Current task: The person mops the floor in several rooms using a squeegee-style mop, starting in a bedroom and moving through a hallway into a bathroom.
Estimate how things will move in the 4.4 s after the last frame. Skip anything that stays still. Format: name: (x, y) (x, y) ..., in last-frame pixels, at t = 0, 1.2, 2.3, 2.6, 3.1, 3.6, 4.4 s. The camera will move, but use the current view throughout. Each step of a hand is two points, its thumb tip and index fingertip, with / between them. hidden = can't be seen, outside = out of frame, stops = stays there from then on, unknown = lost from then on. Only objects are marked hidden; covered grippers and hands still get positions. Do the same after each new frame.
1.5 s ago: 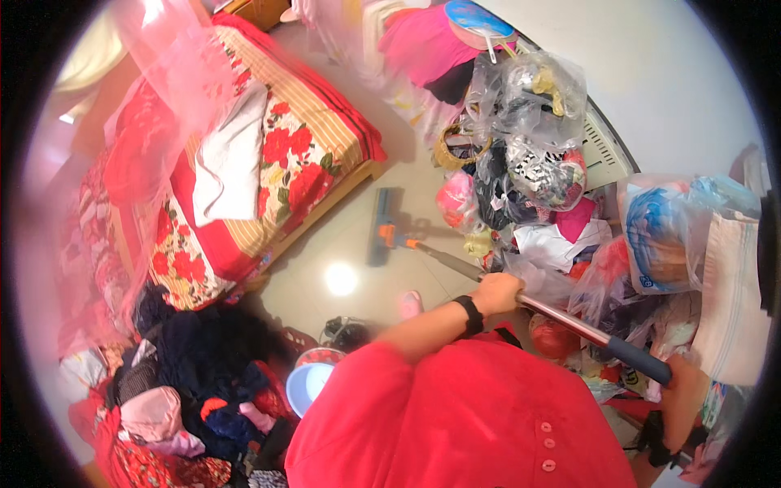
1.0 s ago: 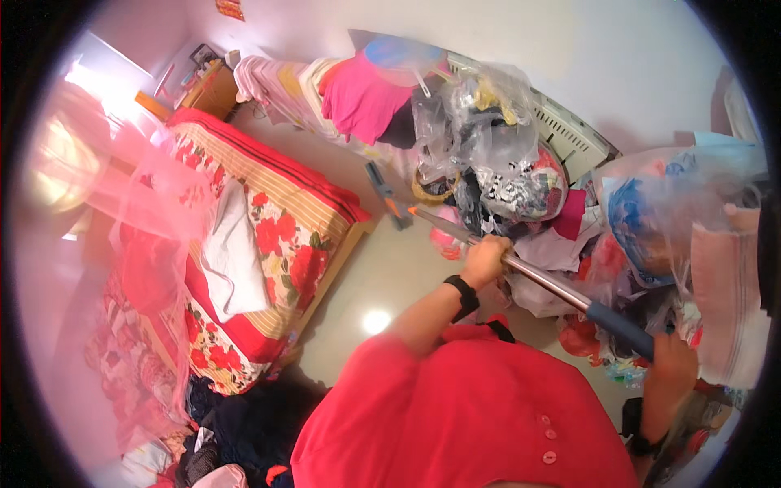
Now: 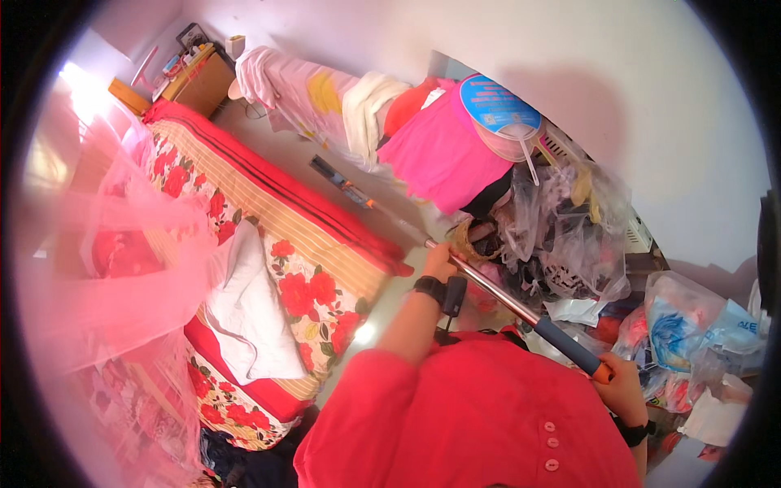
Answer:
squeegee mop with metal pole: (449, 255) (344, 115) (226, 46) (211, 32) (210, 26) (176, 14) (193, 17)
left hand: (454, 247)/(453, 252) (358, 130)/(359, 133) (257, 62)/(258, 63) (239, 50)/(241, 50) (232, 48)/(234, 49) (190, 124)/(190, 123) (186, 64)/(186, 64)
right hand: (591, 377)/(598, 362) (502, 148)/(501, 145) outside outside outside outside (203, 4)/(205, 2)

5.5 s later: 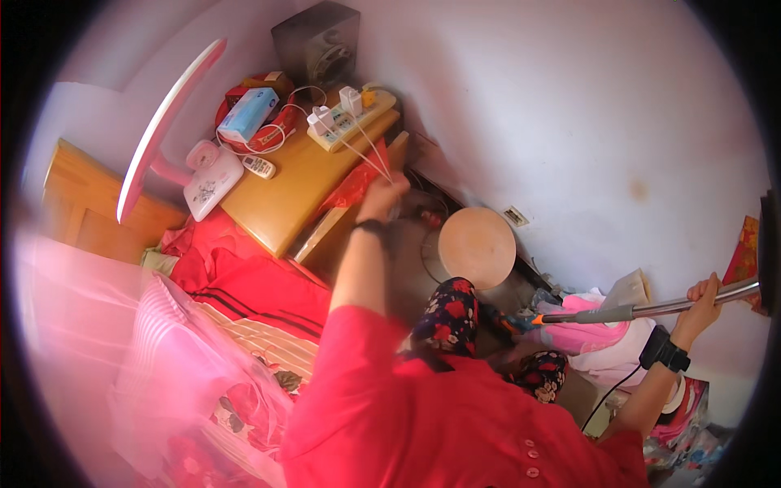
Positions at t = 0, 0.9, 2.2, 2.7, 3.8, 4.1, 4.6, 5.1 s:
squeegee mop with metal pole: (635, 311) (635, 309) (635, 311) (632, 309) (632, 302) (635, 329) (639, 355) (649, 359)
white charging cables: (376, 163) (206, 221) (266, 235) stops
red plastic bag: (356, 183) (356, 183) (357, 168) (347, 165) hidden hidden hidden hidden
wooden drawer with small knob: (348, 217) (348, 217) (348, 217) (344, 201) (344, 191) stops
left hand: (408, 182)/(407, 177) (175, 133)/(173, 129) (360, 189)/(354, 187) (342, 203)/(342, 192) (367, 265)/(370, 258) (372, 264)/(375, 258) (350, 279)/(353, 273) (352, 290)/(355, 280)
right hand: (714, 271)/(711, 283) (712, 260)/(707, 278) (713, 273)/(707, 293) (714, 273)/(709, 291) (706, 258)/(703, 279) (689, 300)/(686, 305) (661, 331)/(655, 339) (671, 334)/(666, 345)

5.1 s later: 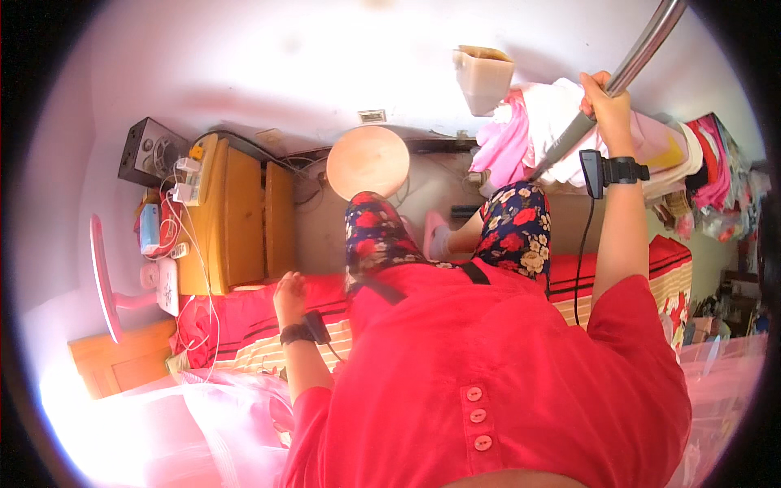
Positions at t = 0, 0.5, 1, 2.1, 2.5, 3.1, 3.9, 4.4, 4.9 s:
squeegee mop with metal pole: (586, 118) (621, 158) (692, 128) hidden hidden (693, 126) (632, 175) (630, 179) (656, 185)
small bottle with red lid: (322, 178) (322, 178) (322, 178) (333, 165) (307, 171) stops
left hand: (292, 277)/(292, 268) (306, 231)/(308, 227) (329, 192)/(330, 192) (333, 175)/(329, 169) (316, 178)/(307, 180) (344, 175)/(349, 179) (294, 241)/(295, 248) (324, 195)/(323, 191) (344, 144)/(345, 144)
right hand: (583, 73)/(590, 88) (634, 122)/(638, 130) (653, 144)/(657, 122) (657, 121)/(663, 111) (649, 120)/(657, 108) (645, 140)/(655, 126) (638, 158)/(642, 154) (644, 155)/(641, 165) (638, 160)/(635, 173)

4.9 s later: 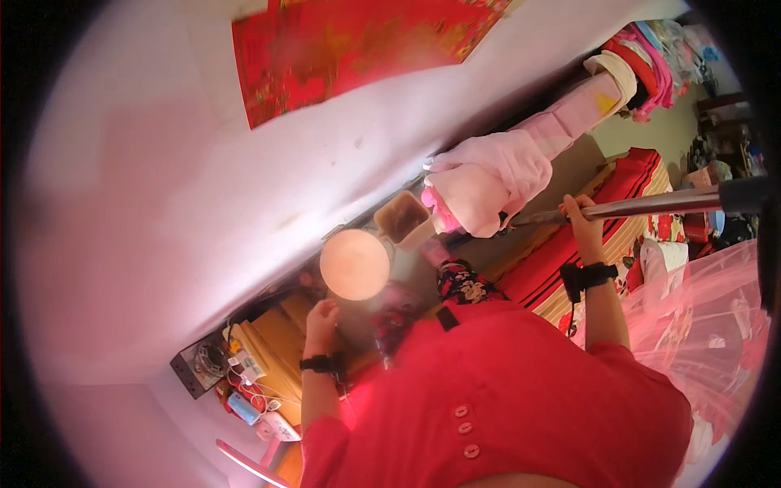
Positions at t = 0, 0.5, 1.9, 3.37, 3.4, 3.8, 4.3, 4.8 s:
squeegee mop with metal pole: (592, 212) (600, 224) (621, 218) (453, 320) (448, 309) (430, 304) (356, 334) (350, 339)
left hand: (337, 306)/(337, 301) (346, 337)/(345, 331) (421, 291)/(418, 276) (381, 320)/(375, 322) (383, 314)/(376, 318) (399, 301)/(394, 305) (363, 331)/(357, 333) (354, 294)/(348, 302)
right hand: (568, 195)/(569, 208) (578, 199)/(576, 214) (743, 144)/(731, 155) (529, 378)/(527, 377) (522, 378)/(519, 376) (485, 377)/(468, 382) (361, 364)/(353, 367) (322, 340)/(204, 258)

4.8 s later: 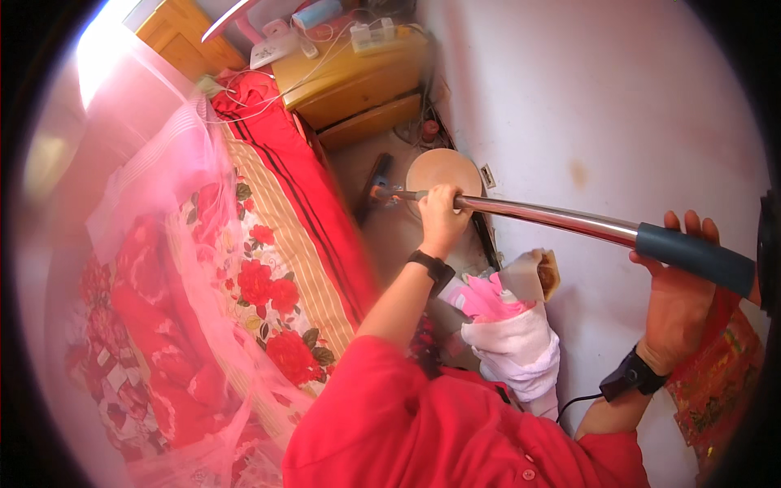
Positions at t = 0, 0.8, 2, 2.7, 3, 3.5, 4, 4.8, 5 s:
squeegee mop with metal pole: (476, 204) (518, 335) (482, 401) (467, 372) (449, 344) (472, 382) (505, 449) (497, 445) (500, 469)
left hand: (466, 199)/(460, 191) (490, 291)/(493, 292) (471, 373)/(473, 368) (468, 367)/(468, 363) (447, 328)/(448, 325) (474, 373)/(476, 374) (513, 452)/(513, 452) (494, 430)/(496, 428) (498, 454)/(496, 452)
right hand: (694, 317)/(703, 210) (636, 449)/(637, 444) (542, 486)/(543, 470) (521, 466)/(526, 461) (492, 426)/(497, 421) (522, 464)/(521, 457) outside outside outside

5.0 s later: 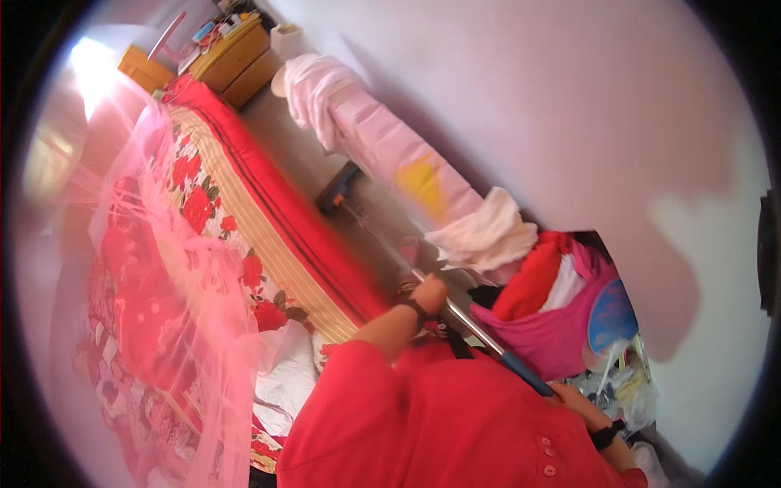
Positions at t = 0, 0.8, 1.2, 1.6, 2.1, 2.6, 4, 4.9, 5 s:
squeegee mop with metal pole: (434, 293) (444, 300) (492, 358) (513, 391) (448, 332) (445, 345) (488, 449) (478, 455) (477, 460)
left hand: (444, 291)/(440, 292) (448, 300)/(451, 299) (490, 347)/(490, 343) (516, 379)/(513, 378) (447, 321)/(444, 320) (446, 334)/(457, 329) (482, 440)/(483, 440) (465, 433)/(471, 431) (464, 431)/(470, 429)
right hand: (542, 397)/(540, 388) (545, 398)/(543, 386) (570, 445)/(569, 429) (579, 471)/(579, 460) (526, 422)/(522, 417) (511, 423)/(506, 423) outside outside outside

